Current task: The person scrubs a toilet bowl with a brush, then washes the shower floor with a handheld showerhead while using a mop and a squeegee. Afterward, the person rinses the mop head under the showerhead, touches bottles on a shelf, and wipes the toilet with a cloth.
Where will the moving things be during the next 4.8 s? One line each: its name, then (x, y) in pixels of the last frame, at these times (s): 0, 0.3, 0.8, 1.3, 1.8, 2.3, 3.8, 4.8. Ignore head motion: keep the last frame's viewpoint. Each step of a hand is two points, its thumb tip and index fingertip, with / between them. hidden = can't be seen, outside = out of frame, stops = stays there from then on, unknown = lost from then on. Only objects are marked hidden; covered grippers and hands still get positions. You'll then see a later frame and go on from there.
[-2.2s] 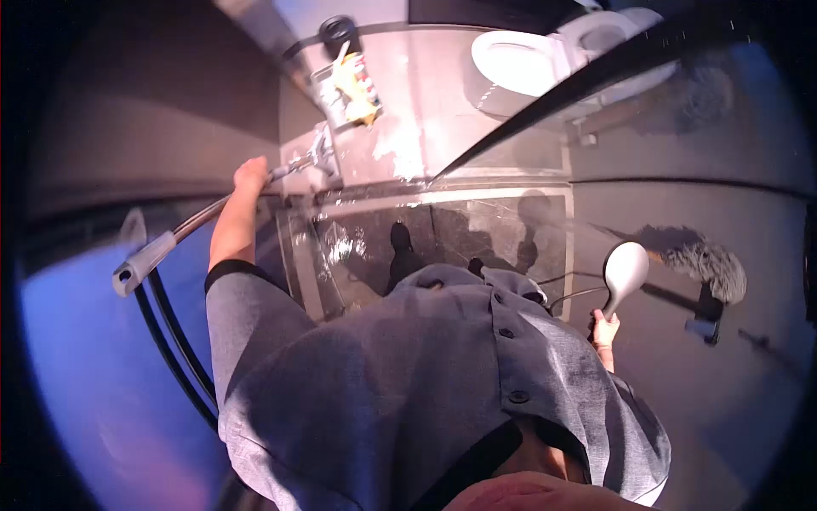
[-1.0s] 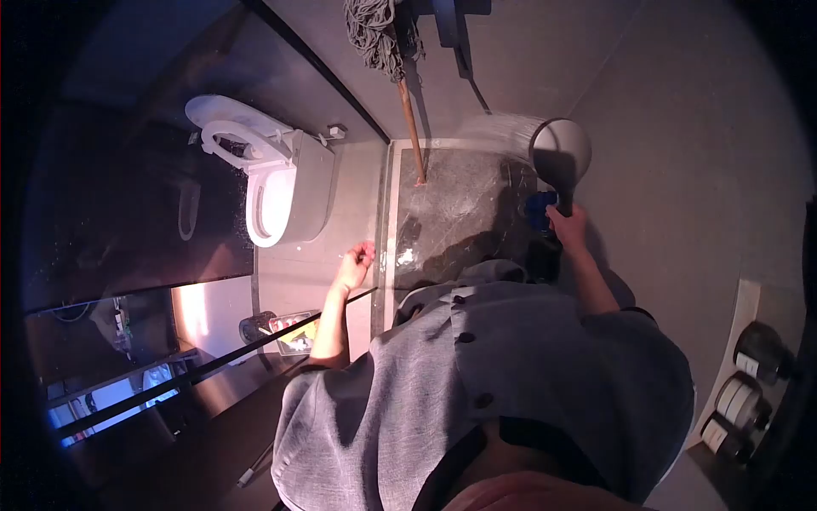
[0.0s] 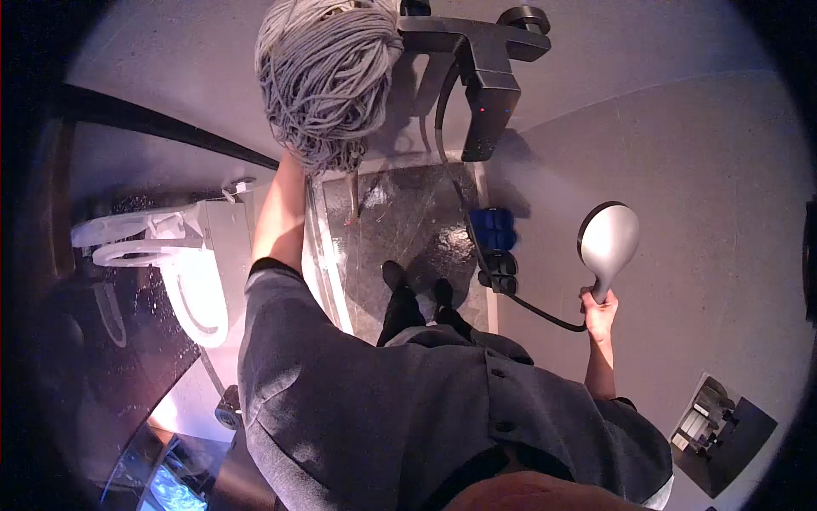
gray string mop with wooden handle: (329, 87) (328, 95) (372, 90) (371, 85) (372, 86) (372, 84) (365, 82) (335, 88)
left hand: (301, 113)/(318, 104) (307, 125)/(323, 114) (322, 142)/(335, 130) (338, 159)/(331, 156) (316, 167)/(315, 168) (320, 187)/(320, 187) (336, 230)/(339, 236) (324, 164)/(324, 164)

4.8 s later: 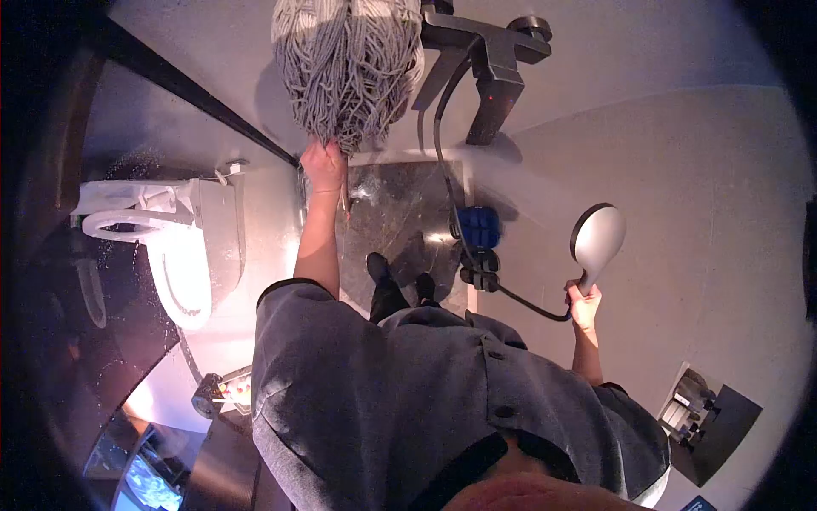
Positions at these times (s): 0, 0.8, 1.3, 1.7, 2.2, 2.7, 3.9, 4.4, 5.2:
handheld showerhead: (596, 240) (601, 249) (598, 244) (598, 251) (597, 248) (599, 259) (600, 260) (599, 267) (600, 268)
gray string mop with wooden handle: (347, 74) (313, 75) (313, 82) (307, 78) (308, 82) (306, 72) (285, 76) (308, 72) (310, 71)
left hand: (332, 142)/(331, 143) (319, 173)/(321, 182) (376, 129)/(369, 131) (352, 203)/(351, 198) (370, 131)/(363, 128) (367, 145)/(368, 148) (299, 135)/(297, 121) (319, 146)/(318, 152) (326, 141)/(320, 137)
right hand: (570, 283)/(571, 286) (572, 287)/(572, 289) (571, 283)/(572, 285) (573, 285)/(574, 287) (569, 286)/(570, 289) (572, 294)/(572, 296) (568, 295)/(569, 296) (568, 303)/(569, 305) (569, 307)/(571, 308)

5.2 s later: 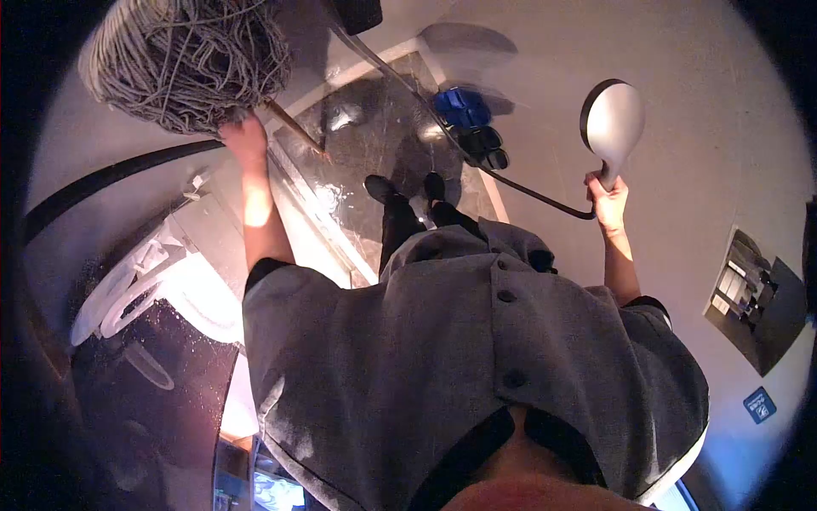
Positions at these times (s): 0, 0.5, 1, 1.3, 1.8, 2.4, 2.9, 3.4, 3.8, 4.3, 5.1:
handheld showerhead: (611, 125) (602, 131) (514, 86) (399, 78) (273, 180) (284, 250) (264, 222) (191, 21) (202, 39) (185, 27) (193, 115)
gray string mop with wooden handle: (194, 66) (108, 58) stops
left hand: (248, 114)/(241, 114) (274, 160)/(274, 168) (291, 207)/(297, 192) (286, 267)/(291, 224) (342, 306)/(319, 286) (336, 277)/(331, 264) (359, 296)/(353, 271) (396, 257)/(393, 246) (395, 250)/(395, 242) (419, 260)/(422, 258) (447, 246)/(452, 243)
right hand: (589, 177)/(592, 179) (588, 183)/(592, 183) (543, 134)/(543, 128) (466, 107)/(464, 101) (317, 135)/(307, 139) (295, 178)/(290, 184) (290, 157)/(284, 159) (224, 30)/(229, 25) (229, 45)/(233, 39) (215, 40)/(220, 34) (231, 101)/(234, 93)

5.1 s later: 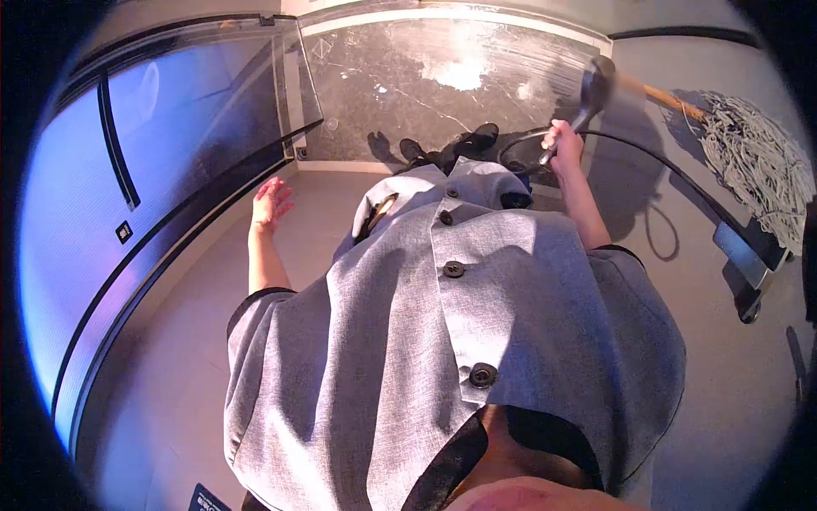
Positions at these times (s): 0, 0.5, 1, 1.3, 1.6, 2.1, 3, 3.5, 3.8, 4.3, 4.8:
handheld showerhead: (594, 92) (628, 122) (585, 109) (612, 162) (581, 195) (419, 286) (371, 232) (365, 245) (402, 291) (397, 314) (364, 262)
left hand: (275, 179)/(278, 180) (282, 180)/(283, 177) (281, 153)/(281, 149) (313, 79)/(315, 74) (404, 24)/(411, 18) (385, 142)/(402, 128) (434, 244)/(446, 237) (444, 278)/(452, 270) (456, 290)/(462, 281) (463, 290)/(473, 279) (446, 300)/(454, 288)
right hand: (556, 122)/(558, 130) (597, 141)/(597, 148) (549, 141)/(552, 147) (571, 181)/(576, 181) (533, 210)/(537, 213) (376, 278)/(376, 280) (327, 225)/(335, 230) (317, 221)/(322, 222) (349, 264)/(359, 268) (351, 277)/(358, 282) (324, 230)/(330, 236)

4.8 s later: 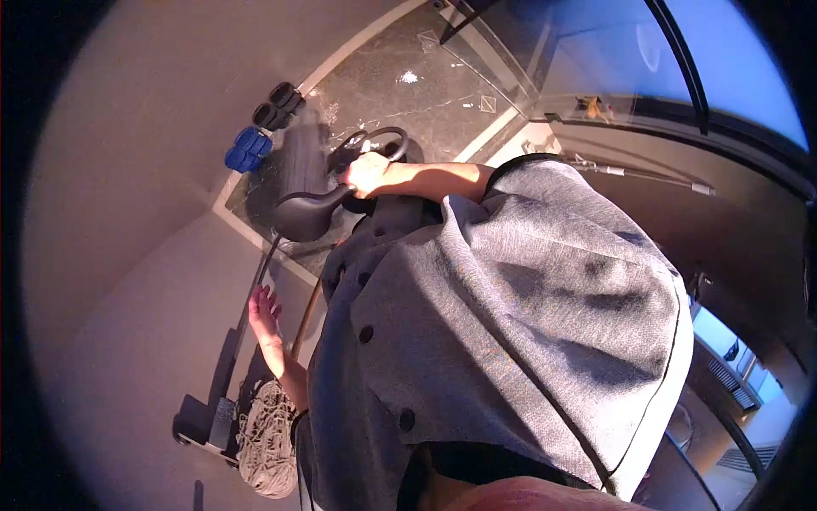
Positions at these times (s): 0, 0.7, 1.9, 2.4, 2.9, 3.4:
handheld showerhead: (308, 213) (390, 154) (343, 144) (378, 111) (409, 117) (397, 119)
left hand: (261, 294)/(260, 286) (253, 266)/(253, 258) (263, 290)/(263, 284) (270, 329)/(268, 325) (271, 342)/(265, 340) (273, 347)/(265, 348)
right hand: (360, 193)/(351, 185) (437, 162)/(435, 159) (402, 140)/(395, 131) (425, 131)/(425, 122) (452, 134)/(451, 128) (445, 137)/(440, 126)

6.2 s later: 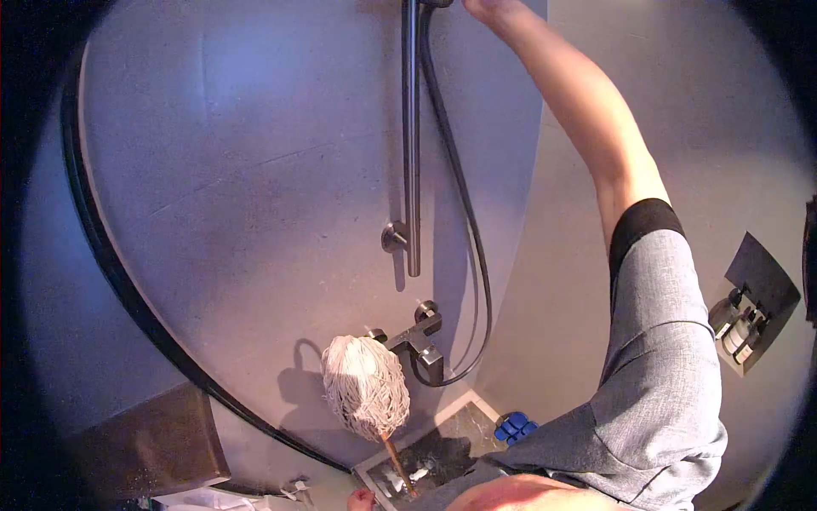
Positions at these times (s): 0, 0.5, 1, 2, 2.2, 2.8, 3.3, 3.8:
left hand: (373, 481)/(371, 480) (381, 481)/(379, 480) (415, 471)/(412, 469) (722, 336)/(714, 309) (723, 338)/(720, 310) unknown
right hand: outside outside (562, 471)/(564, 472) outside outside outside outside outside

